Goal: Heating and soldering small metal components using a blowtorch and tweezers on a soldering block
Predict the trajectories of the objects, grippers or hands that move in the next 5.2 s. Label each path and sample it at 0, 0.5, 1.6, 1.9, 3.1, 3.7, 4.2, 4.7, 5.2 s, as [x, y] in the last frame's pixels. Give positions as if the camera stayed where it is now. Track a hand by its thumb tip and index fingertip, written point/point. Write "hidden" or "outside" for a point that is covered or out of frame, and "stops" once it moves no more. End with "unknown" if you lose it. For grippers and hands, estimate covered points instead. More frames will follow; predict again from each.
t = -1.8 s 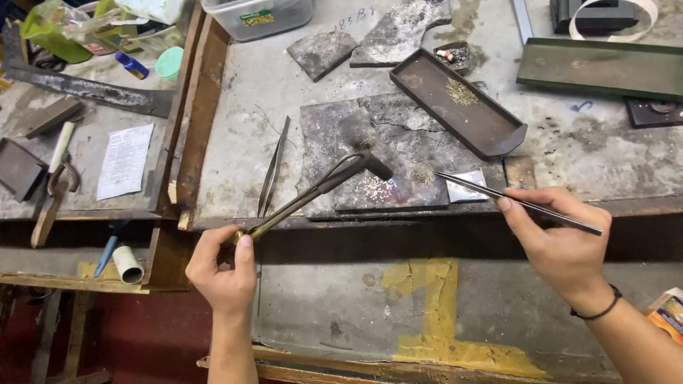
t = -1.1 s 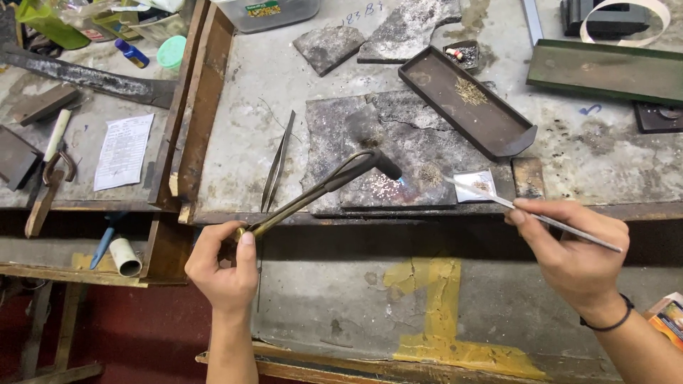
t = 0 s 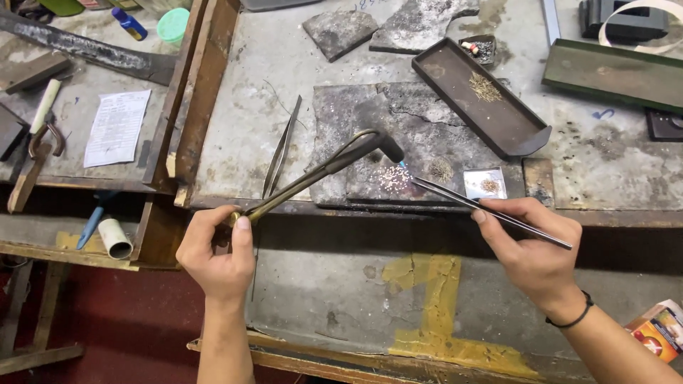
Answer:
brass blowtorch with black nozzle: [313, 176] [315, 177] [320, 181] [320, 180] [325, 181] [324, 180] [321, 180] [310, 178] [307, 177]
long steel tweezers: [491, 212] [495, 214] [519, 229] [524, 226] [492, 226] [490, 225] [490, 225] [599, 228] [593, 230]
left hand: [239, 218]/[236, 209] [242, 218]/[239, 209] [247, 218]/[245, 210] [247, 217]/[244, 210] [254, 217]/[251, 211] [252, 217]/[248, 209] [248, 218]/[246, 210] [238, 220]/[237, 212] [235, 220]/[234, 213]
right hand: [480, 211]/[485, 205] [481, 213]/[487, 206] [503, 222]/[508, 217] [510, 219]/[513, 214] [478, 227]/[486, 221] [478, 226]/[483, 219] [478, 226]/[483, 220] [575, 218]/[580, 216] [575, 223]/[572, 218]

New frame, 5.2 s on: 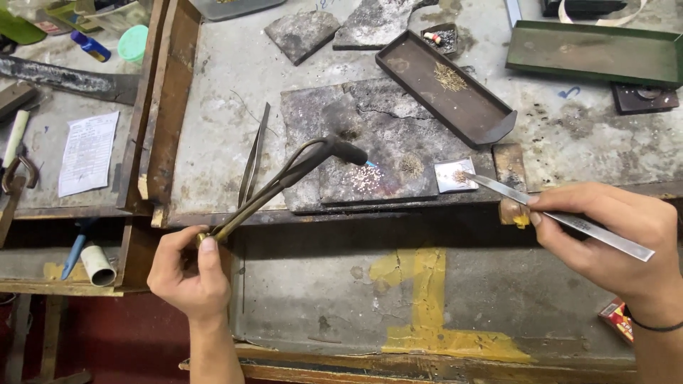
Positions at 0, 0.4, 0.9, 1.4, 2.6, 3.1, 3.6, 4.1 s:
brass blowtorch with black nozzle: [275, 187] [269, 186] [271, 188] [285, 186] [294, 187] [294, 186] [294, 187] [279, 184]
long steel tweezers: [557, 213] [536, 225] [470, 237] [472, 223] [462, 223] [458, 222] [455, 221] [481, 224]
left hand: [204, 239]/[204, 231] [200, 239]/[199, 232] [200, 241]/[200, 232] [214, 236]/[211, 227] [226, 231]/[222, 223] [226, 232]/[222, 224] [224, 232]/[222, 225] [209, 237]/[208, 229]
right hand: [540, 208]/[536, 203] [499, 224]/[512, 210] [452, 238]/[460, 229] [457, 223]/[462, 218] [449, 224]/[454, 218] [443, 224]/[447, 215] [440, 222]/[444, 216] [465, 227]/[471, 218]

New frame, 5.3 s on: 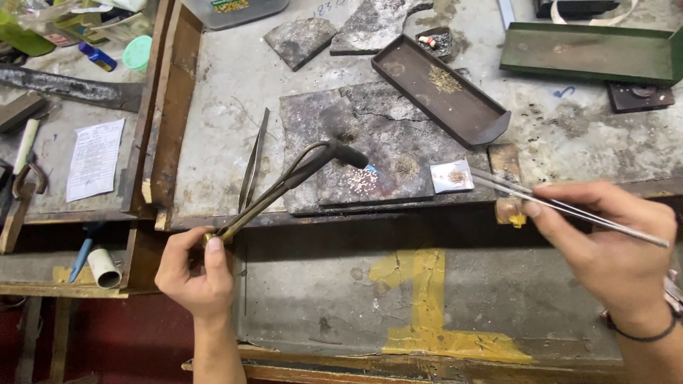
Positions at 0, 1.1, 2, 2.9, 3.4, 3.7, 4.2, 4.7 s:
brass blowtorch with black nozzle: [279, 189] [280, 188] [276, 186] [268, 177] [267, 180] [269, 180] [281, 187] [285, 188]
long steel tweezers: [570, 209] [504, 218] [492, 219] [447, 213] [440, 212] [468, 215] [494, 216] [493, 215]
right hand: [528, 202]/[542, 188] [484, 212]/[492, 207] [473, 218]/[479, 213] [429, 213]/[434, 207] [422, 212]/[425, 206] [449, 212]/[453, 202] [472, 210]/[477, 206] [473, 208]/[478, 203]

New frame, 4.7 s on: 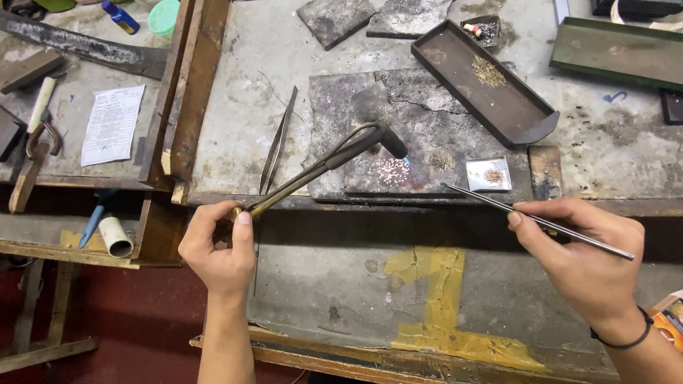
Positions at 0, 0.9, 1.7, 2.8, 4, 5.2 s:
brass blowtorch with black nozzle: [315, 172] [320, 171] [320, 171] [298, 166] [301, 170] [300, 172]
long steel tweezers: [537, 220] [499, 215] [495, 213] [616, 210] [555, 214] [557, 217]
right hand: [514, 211]/[520, 205] [483, 210]/[488, 208] [479, 207]/[483, 205] [594, 196]/[596, 195] [539, 210]/[543, 202] [540, 214]/[544, 204]

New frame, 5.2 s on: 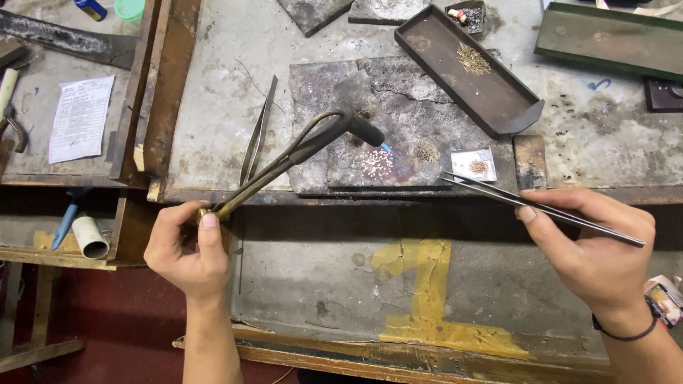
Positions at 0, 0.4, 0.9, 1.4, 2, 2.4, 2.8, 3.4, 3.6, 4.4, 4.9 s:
brass blowtorch with black nozzle: [281, 165] [282, 166] [298, 168] [303, 168] [302, 169] [299, 169] [292, 174] [303, 176] [304, 174] [263, 145] [264, 146]
long steel tweezers: [542, 208] [538, 209] [499, 213] [477, 213] [473, 215] [471, 216] [598, 210] [604, 214] [599, 214] [495, 199] [471, 193]
left hand: [207, 215]/[205, 207] [209, 214]/[208, 206] [220, 211]/[217, 202] [225, 209]/[222, 204] [222, 210]/[218, 204] [220, 211]/[217, 205] [212, 218]/[211, 210] [225, 215]/[222, 207] [225, 214]/[224, 206] [188, 214]/[191, 207] [188, 214]/[188, 205]
right hand: [525, 205]/[529, 194] [518, 207]/[524, 199] [488, 215]/[489, 206] [466, 219]/[470, 207] [463, 216]/[467, 206] [460, 217]/[466, 209] [577, 208]/[581, 195] [583, 207]/[578, 198] [578, 208]/[576, 199] [473, 195]/[481, 187] [454, 187]/[457, 182]

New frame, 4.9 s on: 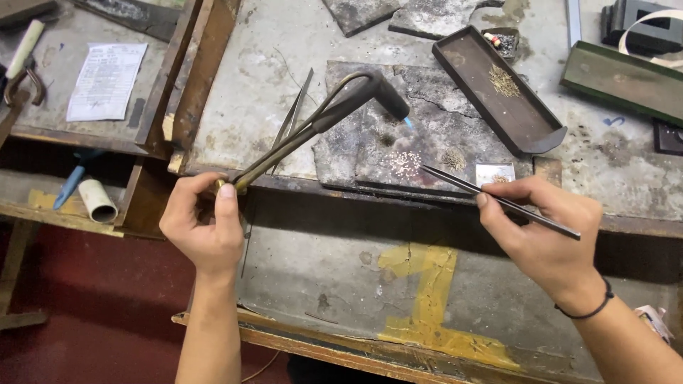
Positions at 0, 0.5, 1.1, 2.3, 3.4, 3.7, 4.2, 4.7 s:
brass blowtorch with black nozzle: [306, 131] [310, 136] [309, 135] [291, 132] [300, 139] [313, 150] [332, 163] [340, 167]
long steel tweezers: [501, 201] [496, 209] [495, 208] [487, 111] [543, 202] [538, 211] [550, 220] [546, 229]
left hand: [224, 186]/[223, 178] [229, 186]/[227, 180] [229, 186]/[228, 178] [218, 180]/[217, 175] [224, 183]/[222, 177] [234, 186]/[232, 178] [252, 189]/[249, 181] [261, 189]/[258, 182]
right hand: [484, 194]/[487, 189] [483, 203]/[487, 198] [479, 203]/[485, 197] [477, 111]/[485, 112] [528, 202]/[540, 196] [521, 216]/[533, 206] [537, 214]/[550, 211] [531, 223]/[546, 219]

